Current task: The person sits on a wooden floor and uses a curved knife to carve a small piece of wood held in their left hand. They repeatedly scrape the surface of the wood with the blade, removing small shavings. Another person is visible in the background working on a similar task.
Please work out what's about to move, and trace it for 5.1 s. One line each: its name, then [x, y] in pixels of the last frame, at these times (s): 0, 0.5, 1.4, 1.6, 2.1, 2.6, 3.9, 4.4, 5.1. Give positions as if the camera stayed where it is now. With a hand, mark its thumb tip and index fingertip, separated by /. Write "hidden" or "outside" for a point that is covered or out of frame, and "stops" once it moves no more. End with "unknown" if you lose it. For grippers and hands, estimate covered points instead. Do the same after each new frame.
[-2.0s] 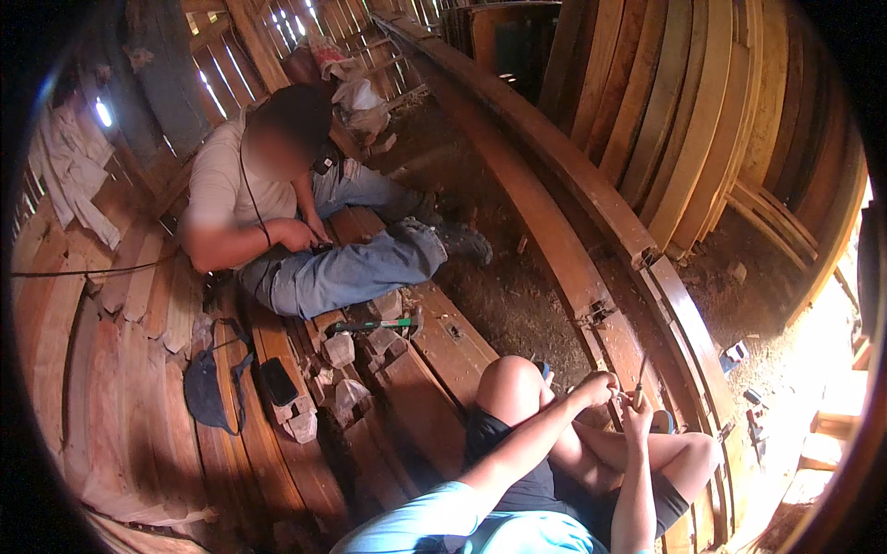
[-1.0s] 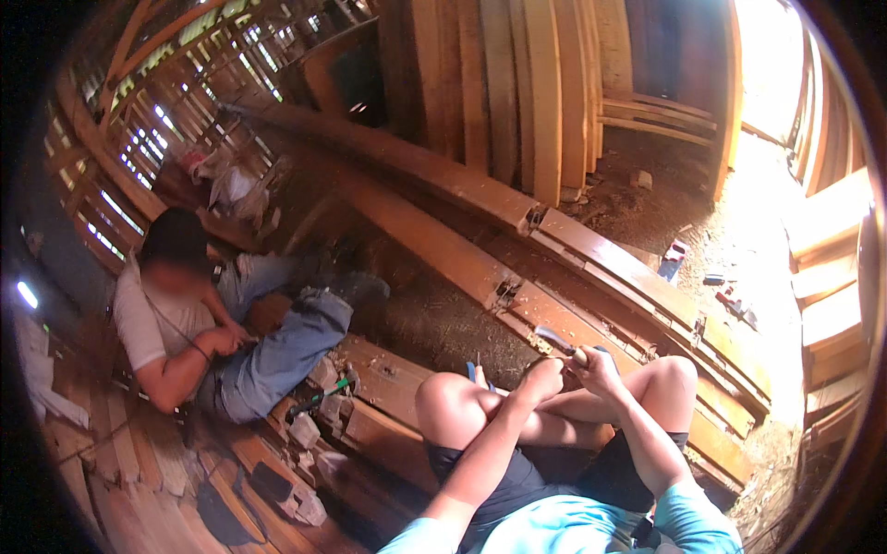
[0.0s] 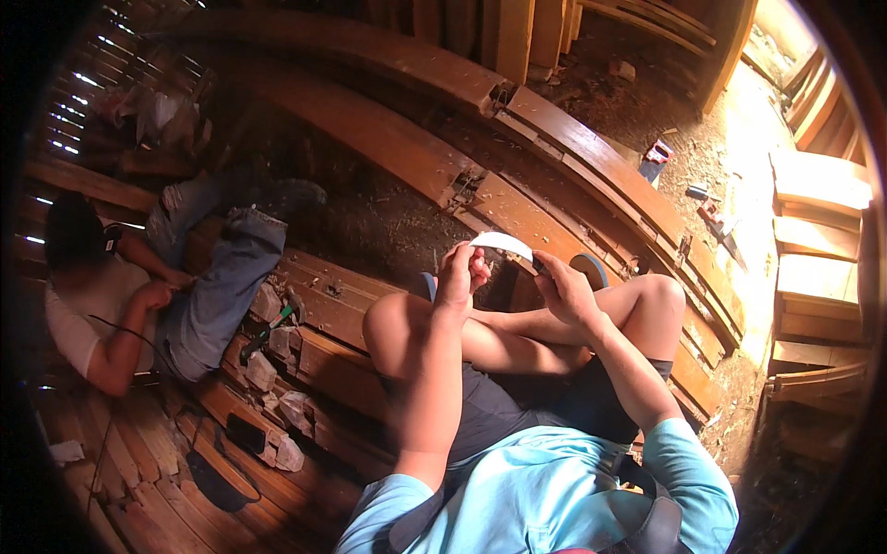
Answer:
curved knife with wooden handle: [516, 248] [519, 250] [513, 253] [512, 257] [543, 246] [518, 255] [529, 256] [517, 253] [515, 258]
small pale wood piece: [475, 242] [486, 233] [479, 236] [481, 238] [486, 233] [480, 236] [492, 233] stops
left hand: [472, 244]/[477, 252] [482, 242]/[485, 247] [471, 242]/[478, 250] [475, 244]/[482, 253] [480, 241]/[488, 250] [482, 247]/[486, 251] [489, 239]/[498, 253] [488, 245]/[493, 250] [495, 244]/[495, 255]
right hand: [541, 278]/[540, 254] [543, 276]/[540, 255] [536, 276]/[536, 261] [533, 280]/[536, 268] [551, 262]/[553, 261] [538, 275]/[547, 269] [540, 272]/[550, 272] [536, 273]/[547, 272] [531, 268]/[542, 278]

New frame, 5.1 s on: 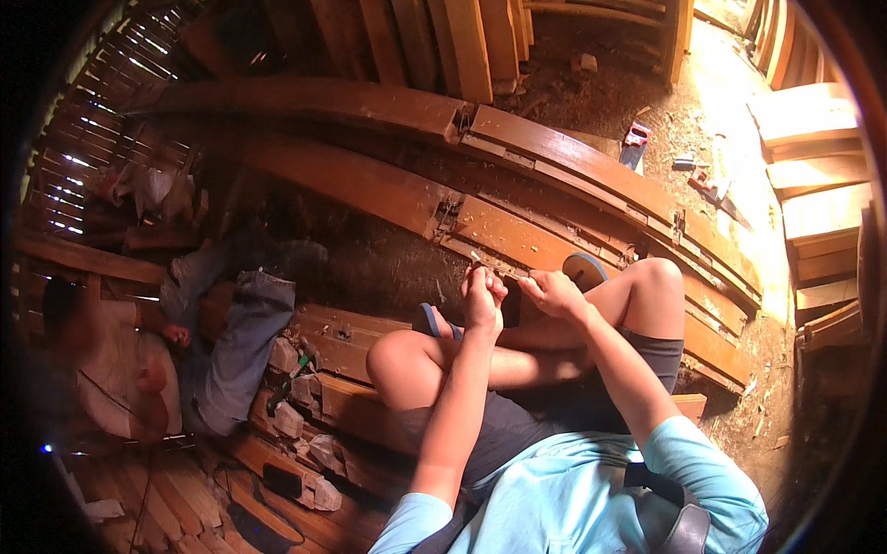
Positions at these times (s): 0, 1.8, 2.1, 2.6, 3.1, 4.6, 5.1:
curved knife with wooden handle: [507, 274] [511, 246] [509, 253] [500, 257] [501, 255] [512, 251] [520, 251]
small pale wood piece: [475, 259] [508, 279] [507, 281] [508, 282] [507, 279] [515, 285] [523, 281]
left hand: [482, 265]/[484, 275] [507, 278]/[505, 276] [507, 280]/[504, 277] [508, 284]/[504, 278] [504, 280]/[502, 273] [512, 296]/[515, 277] [518, 298]/[521, 274]
right hand: [524, 281]/[539, 287] [514, 281]/[516, 286] [513, 288]/[511, 285] [508, 294]/[512, 294] [509, 290]/[508, 289] [515, 290]/[519, 289] [523, 288]/[525, 287]

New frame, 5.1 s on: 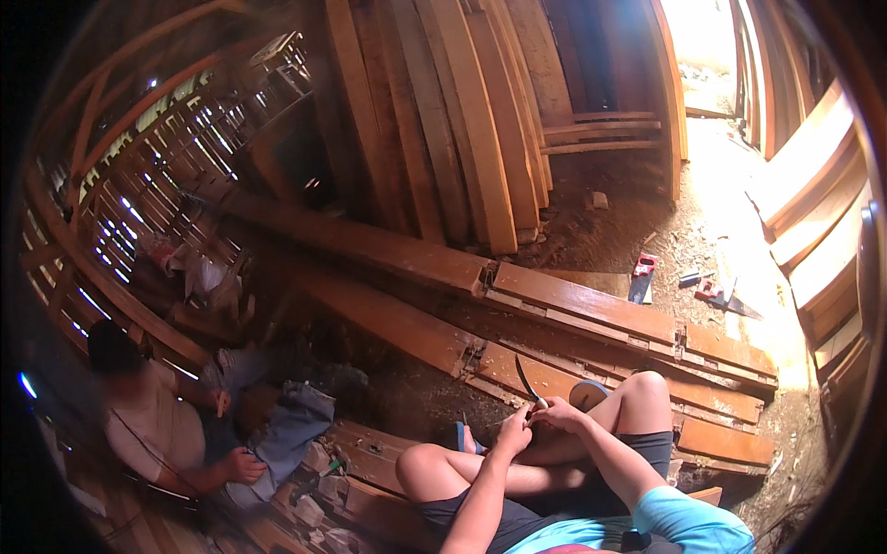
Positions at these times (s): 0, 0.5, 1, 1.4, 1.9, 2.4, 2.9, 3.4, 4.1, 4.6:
curved knife with wooden handle: [528, 386] [531, 384] [528, 387] [530, 391] [522, 404] [519, 401] [521, 409] [519, 410] [524, 396] [546, 369]
small pale wood piece: [531, 411] [527, 415] [525, 417] [524, 414] [489, 397] [488, 391] [488, 391] [485, 396] [483, 395] [494, 396]
left hand: [526, 426]/[530, 406] [528, 418]/[525, 412] [520, 415]/[525, 423] [521, 414]/[524, 421] [483, 399]/[489, 408] [486, 396]/[489, 404] [490, 396]/[496, 404] [488, 398]/[494, 406] [484, 398]/[492, 398] [494, 398]/[502, 398]
right hand: [530, 417]/[533, 416] [531, 413]/[534, 416] [531, 411]/[532, 404] [533, 410]/[540, 402] [538, 412]/[551, 408] [531, 411]/[544, 411] [535, 410]/[541, 432] [531, 413]/[538, 427] [538, 409]/[542, 404] [550, 391]/[552, 392]

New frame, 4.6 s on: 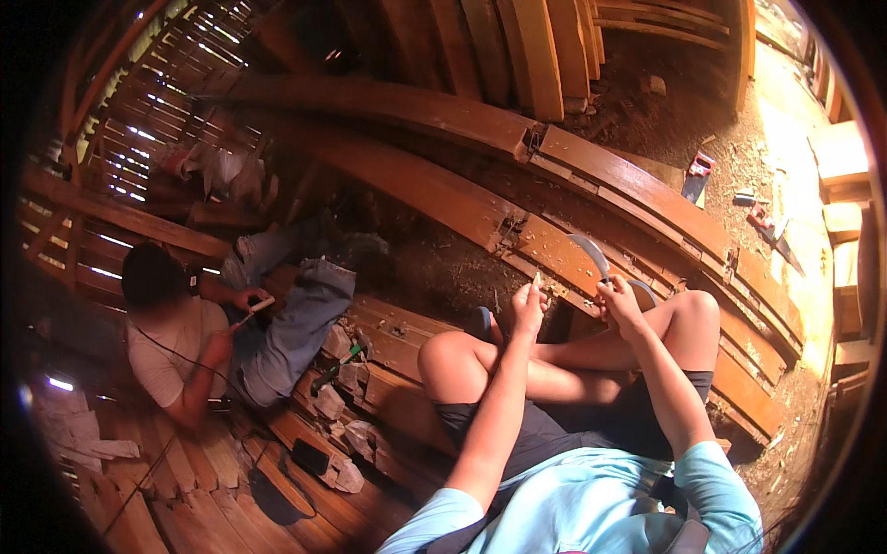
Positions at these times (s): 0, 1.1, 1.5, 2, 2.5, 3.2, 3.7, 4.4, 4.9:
curved knife with wooden handle: [596, 256] [581, 260] [577, 265] [558, 257] [563, 262] [561, 250] [565, 270] [574, 265] [575, 205]
small pale wood piece: [536, 280] [546, 251] [539, 250] [539, 250] [539, 250] [539, 250] [539, 250] hidden hidden
left hand: [535, 282]/[544, 282] [551, 253]/[557, 269] [527, 246]/[534, 260] [475, 265]/[477, 274] [510, 266]/[503, 283] [510, 266]/[504, 281] stops
right hand: [597, 284]/[599, 284] [591, 280]/[583, 282] [583, 296]/[591, 281] [569, 291]/[575, 282] [575, 292]/[583, 284] [569, 279]/[574, 267] [575, 301]/[588, 300] [580, 296]/[592, 298] [589, 245]/[587, 246]

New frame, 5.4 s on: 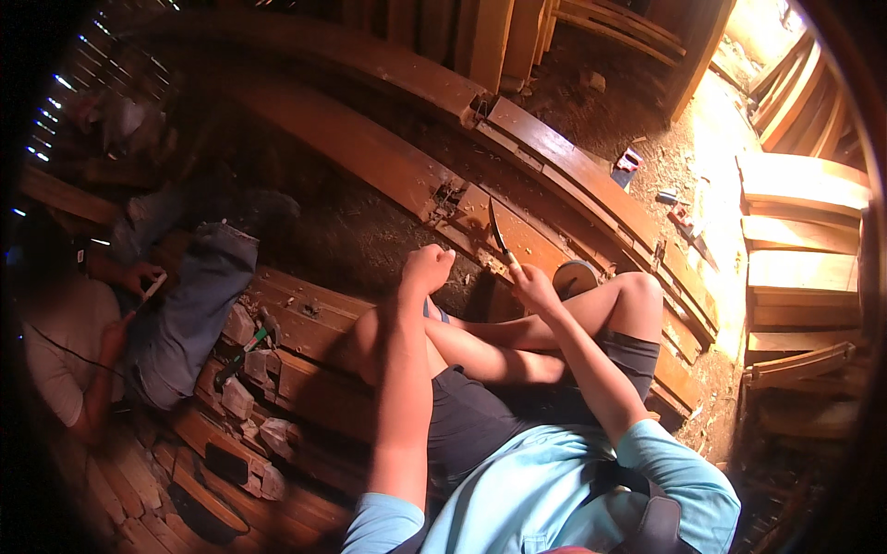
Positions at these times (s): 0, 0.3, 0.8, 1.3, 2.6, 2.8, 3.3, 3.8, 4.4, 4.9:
curved knife with wooden handle: [499, 238] [597, 172] [499, 246] [490, 257] [522, 204] [486, 249] [506, 206] [498, 243] [459, 265] [458, 264]
left hand: [453, 252]/[442, 259] [448, 257]/[437, 265] [450, 268]/[439, 274] [443, 268]/[431, 276] [442, 273]/[430, 281] [439, 280]/[428, 288] [436, 281]/[423, 290] [438, 282]/[426, 290] [443, 252]/[441, 256] [442, 254]/[444, 259]
right hand: [510, 266]/[513, 280] [566, 225]/[561, 211] [502, 278]/[511, 284] [496, 279]/[509, 276] [512, 250]/[521, 238] [507, 288]/[512, 284] [516, 259]/[526, 251] [504, 275]/[508, 280] [482, 302]/[487, 304] [478, 299]/[477, 310]

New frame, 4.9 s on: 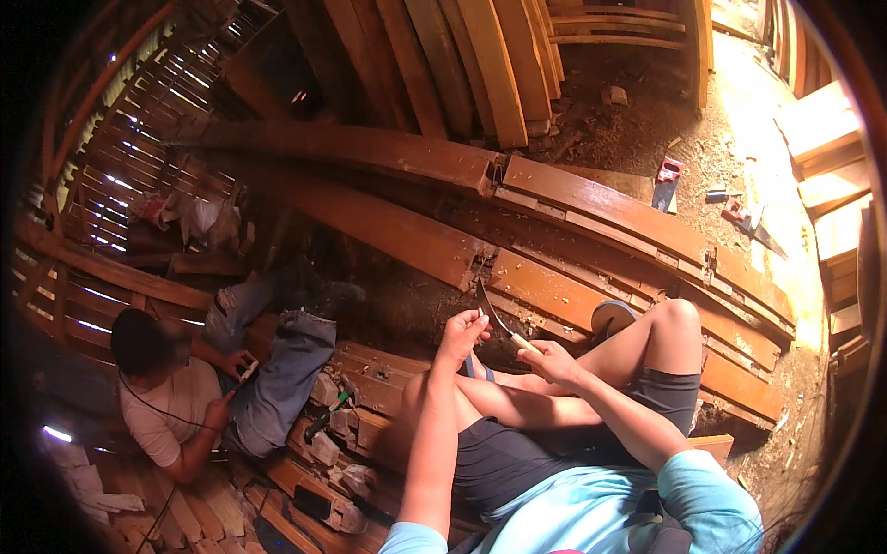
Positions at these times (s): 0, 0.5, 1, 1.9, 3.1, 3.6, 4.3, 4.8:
curved knife with wooden handle: [500, 323] [556, 273] [545, 273] [542, 287] [552, 306] [551, 304] [553, 297] [539, 294]
small pale wood piece: hidden [489, 302] [515, 279] hidden hidden hidden hidden hidden
left hand: [486, 316]/[489, 320] [492, 307]/[489, 307] [518, 284]/[515, 280] [428, 339]/[425, 338] [490, 374]/[475, 375] [490, 371]/[476, 371] [492, 370]/[480, 371] [497, 360]/[485, 361]
right hand: [520, 353]/[523, 362] [571, 305]/[579, 314] [563, 303]/[569, 311] [555, 317]/[566, 318] [563, 332]/[572, 336] [566, 332]/[572, 337] [564, 323]/[577, 328] [552, 312]/[563, 309]

